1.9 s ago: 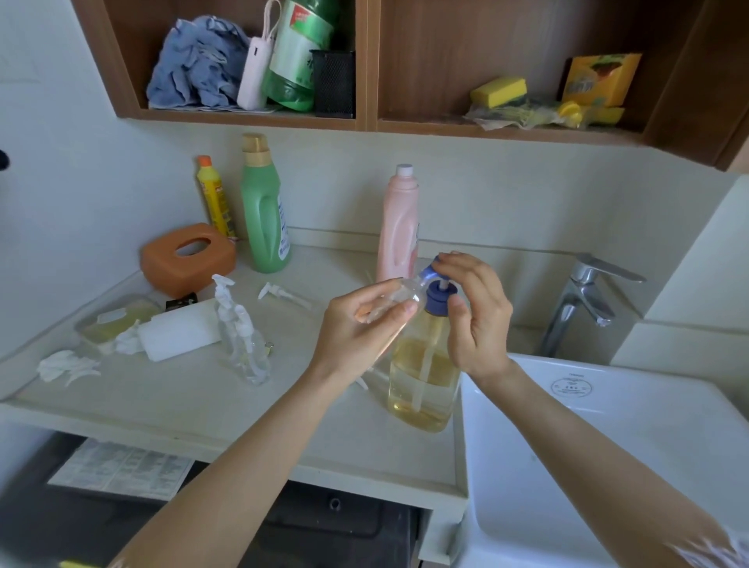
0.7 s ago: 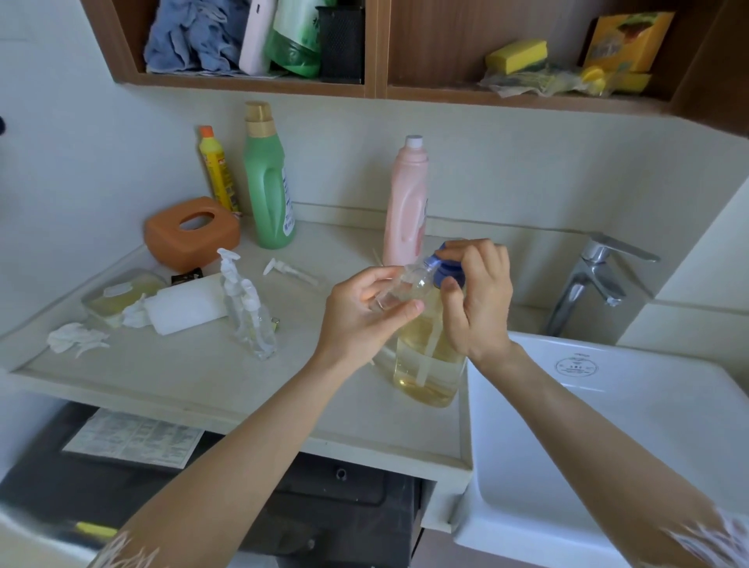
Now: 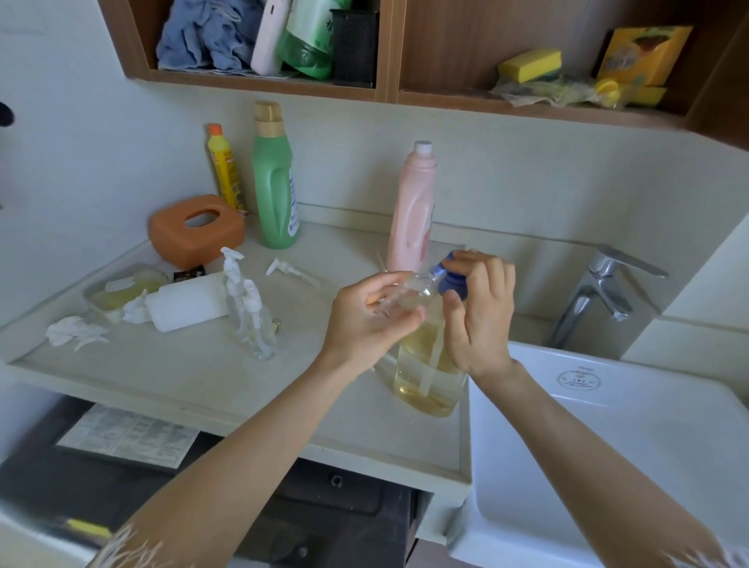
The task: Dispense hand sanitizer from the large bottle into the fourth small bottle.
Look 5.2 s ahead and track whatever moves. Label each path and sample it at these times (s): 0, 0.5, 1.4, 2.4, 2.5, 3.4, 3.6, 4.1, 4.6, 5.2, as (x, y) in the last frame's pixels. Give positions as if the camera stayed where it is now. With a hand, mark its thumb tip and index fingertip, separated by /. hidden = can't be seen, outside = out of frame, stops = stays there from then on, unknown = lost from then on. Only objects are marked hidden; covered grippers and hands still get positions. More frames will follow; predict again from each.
left hand: (424, 312)/(417, 277) (434, 313)/(413, 281) (428, 307)/(418, 275) (430, 315)/(418, 285) (431, 315)/(416, 287) (436, 317)/(418, 292) (432, 307)/(420, 279) (432, 313)/(415, 275) (438, 310)/(416, 272) (438, 321)/(415, 292)
right hand: (455, 277)/(447, 264) (469, 272)/(455, 252) (466, 264)/(450, 251) (456, 279)/(441, 266) (456, 281)/(438, 268) (465, 281)/(442, 267) (472, 259)/(445, 253) (467, 263)/(450, 251) (475, 259)/(454, 239) (471, 279)/(443, 264)

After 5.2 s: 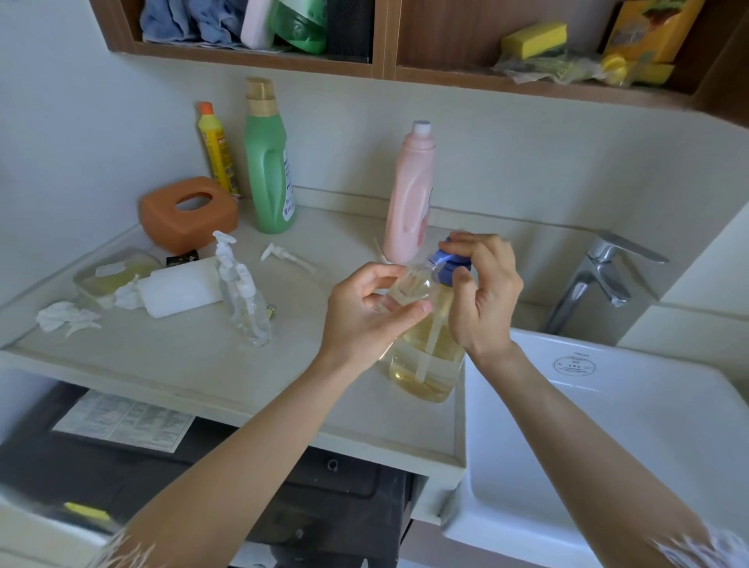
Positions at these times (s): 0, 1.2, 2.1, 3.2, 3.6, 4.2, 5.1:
small clear plastic bottle: (406, 294) (405, 302) (395, 298) (398, 294) (393, 306) (401, 301) (402, 291)
left hand: (434, 304)/(411, 274) (427, 285)/(430, 283) (412, 275)/(430, 279) (411, 267)/(430, 281) (406, 287)/(415, 296) (409, 271)/(428, 280) (422, 295)/(410, 266)
right hand: (468, 261)/(440, 246) (481, 234)/(450, 225) (470, 242)/(450, 226) (470, 240)/(448, 227) (468, 252)/(439, 248) (458, 254)/(448, 231) (465, 241)/(444, 243)

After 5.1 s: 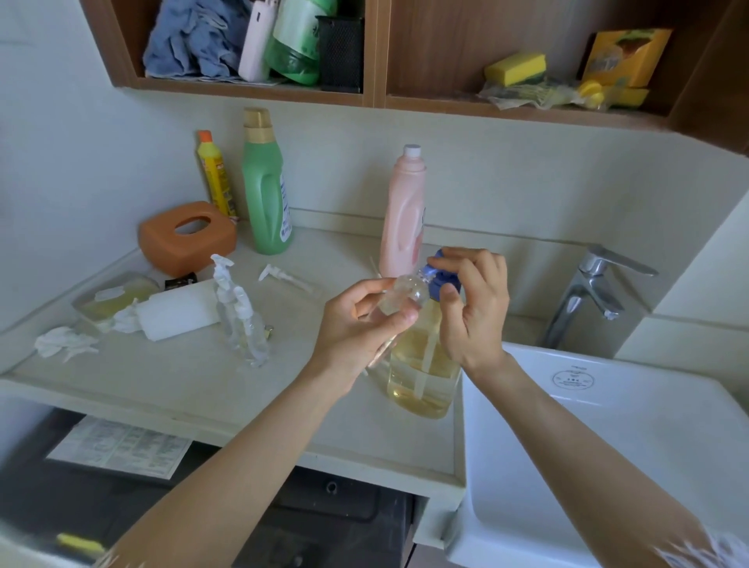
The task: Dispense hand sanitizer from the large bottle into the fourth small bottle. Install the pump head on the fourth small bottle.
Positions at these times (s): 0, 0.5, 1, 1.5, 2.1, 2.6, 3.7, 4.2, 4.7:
small clear plastic bottle: (393, 310) (396, 297) (394, 307) (300, 284) (226, 351) (244, 384) (284, 382) stops
white pump head with tube: hidden (344, 377) (344, 377) (344, 377) (327, 380) (318, 321) (282, 358) hidden hidden
left hand: (412, 313)/(400, 286) (414, 304)/(398, 273) (412, 315)/(399, 285) (314, 278)/(311, 245) (241, 355)/(235, 316) (255, 390)/(253, 348) (303, 382)/(300, 351) (304, 382)/(298, 355) (306, 384)/(296, 356)
right hand: (451, 261)/(432, 263) (463, 259)/(433, 249) (456, 280)/(427, 262) (374, 303)/(353, 281) (335, 380)/(330, 369) (337, 322)/(322, 310) (259, 349)/(294, 335) (257, 346)/(296, 337) (258, 350)/(304, 342)

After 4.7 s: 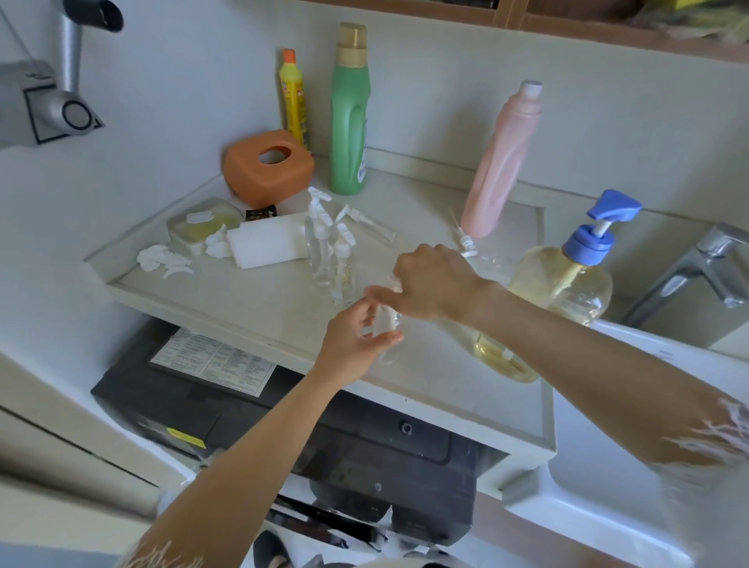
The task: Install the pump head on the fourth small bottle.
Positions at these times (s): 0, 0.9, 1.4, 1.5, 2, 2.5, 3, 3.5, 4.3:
small clear plastic bottle: (385, 331) (369, 312) (303, 274) (299, 270) (304, 268) (310, 267) stops
white pump head with tube: hidden (383, 275) (305, 241) (300, 236) stops
small clear plastic bottle: (380, 230) (380, 230) (380, 230) (376, 226) (398, 238) (451, 315) (476, 311) (488, 311) (542, 356)
white pump head with tube: (352, 214) (352, 214) (352, 214) (351, 210) (387, 188) (428, 261) (464, 254) (460, 242) (460, 310)
left hand: (404, 331)/(394, 303) (390, 317)/(378, 291) (320, 273)/(304, 243) (313, 269)/(291, 238) (357, 245)/(365, 239) (444, 267)/(443, 257) (468, 256)/(480, 251) (478, 245)/(485, 239) (446, 314)/(455, 312)
right hand: (367, 292)/(412, 290) (362, 270)/(386, 284) (388, 237)/(395, 212) (382, 237)/(390, 213) (395, 265)/(408, 241) (442, 345)/(452, 306) (465, 338)/(480, 299) (476, 334)/(499, 300) (518, 372)/(539, 341)

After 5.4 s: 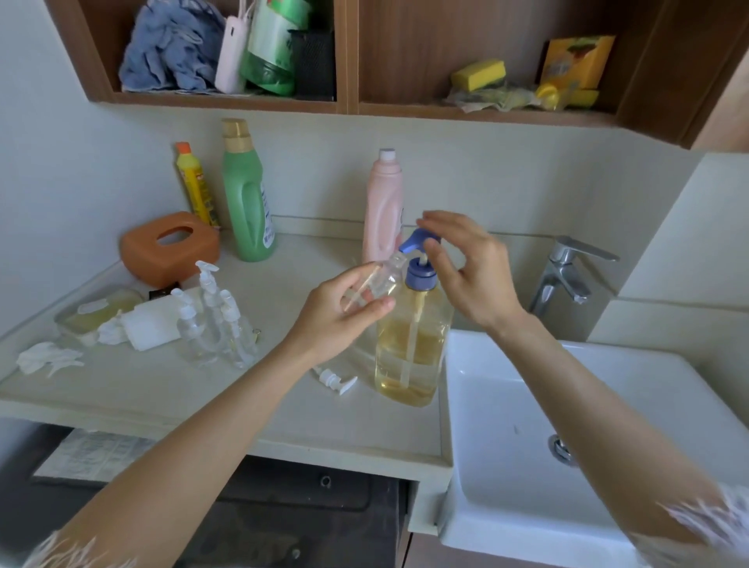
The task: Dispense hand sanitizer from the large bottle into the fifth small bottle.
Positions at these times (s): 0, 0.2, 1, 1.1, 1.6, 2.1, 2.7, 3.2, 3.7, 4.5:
small clear plastic bottle: (373, 288) (371, 277) (369, 277) (368, 276) (370, 282) (365, 294) (365, 294) (363, 301) (365, 301) (368, 306)
left hand: (394, 299)/(388, 267) (392, 285)/(392, 252) (391, 290)/(370, 267) (389, 290)/(370, 265) (386, 292)/(372, 270) (374, 270)/(388, 277) (377, 273)/(386, 269) (375, 281)/(389, 279) (375, 275)/(395, 283) (383, 288)/(391, 269)
right hand: (433, 238)/(424, 222) (429, 240)/(418, 228) (430, 243)/(414, 234) (427, 248)/(412, 233) (430, 256)/(408, 249) (429, 254)/(410, 245) (427, 247)/(409, 237) (425, 264)/(406, 252) (436, 252)/(413, 245) (438, 254)/(414, 246)

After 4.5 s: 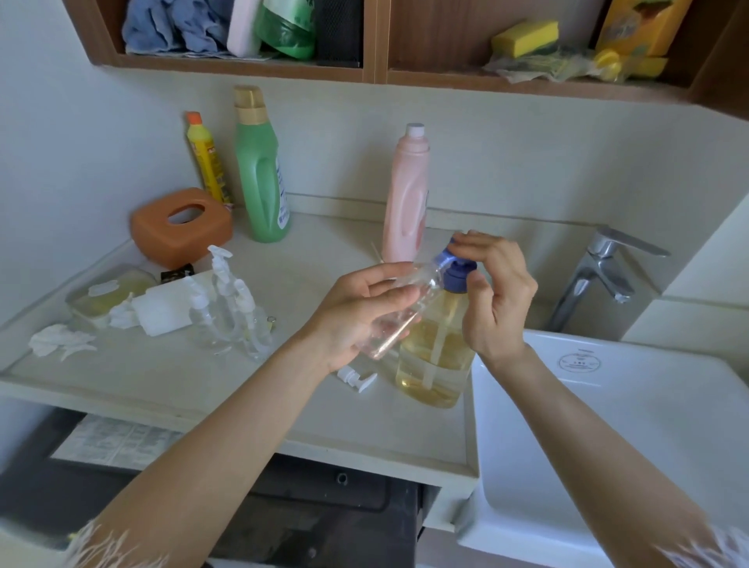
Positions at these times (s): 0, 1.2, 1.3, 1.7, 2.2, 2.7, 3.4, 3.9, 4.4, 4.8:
small clear plastic bottle: (398, 313) (395, 307) (395, 297) (399, 301) (391, 299) (389, 304) (325, 228) (308, 192) (322, 231) (366, 293)
left hand: (416, 294)/(423, 269) (414, 275)/(423, 276) (413, 264)/(422, 268) (411, 266)/(424, 273) (406, 264)/(423, 274) (411, 272)/(424, 280) (317, 188)/(356, 179) (304, 162)/(298, 111) (322, 199)/(334, 158) (390, 269)/(405, 245)
right hand: (482, 258)/(452, 245) (466, 259)/(445, 251) (471, 246)/(447, 239) (468, 250)/(449, 242) (469, 243)/(446, 238) (460, 260)/(445, 255) (465, 251)/(442, 238) (454, 251)/(438, 236) (453, 250)/(439, 235) (458, 254)/(441, 235)

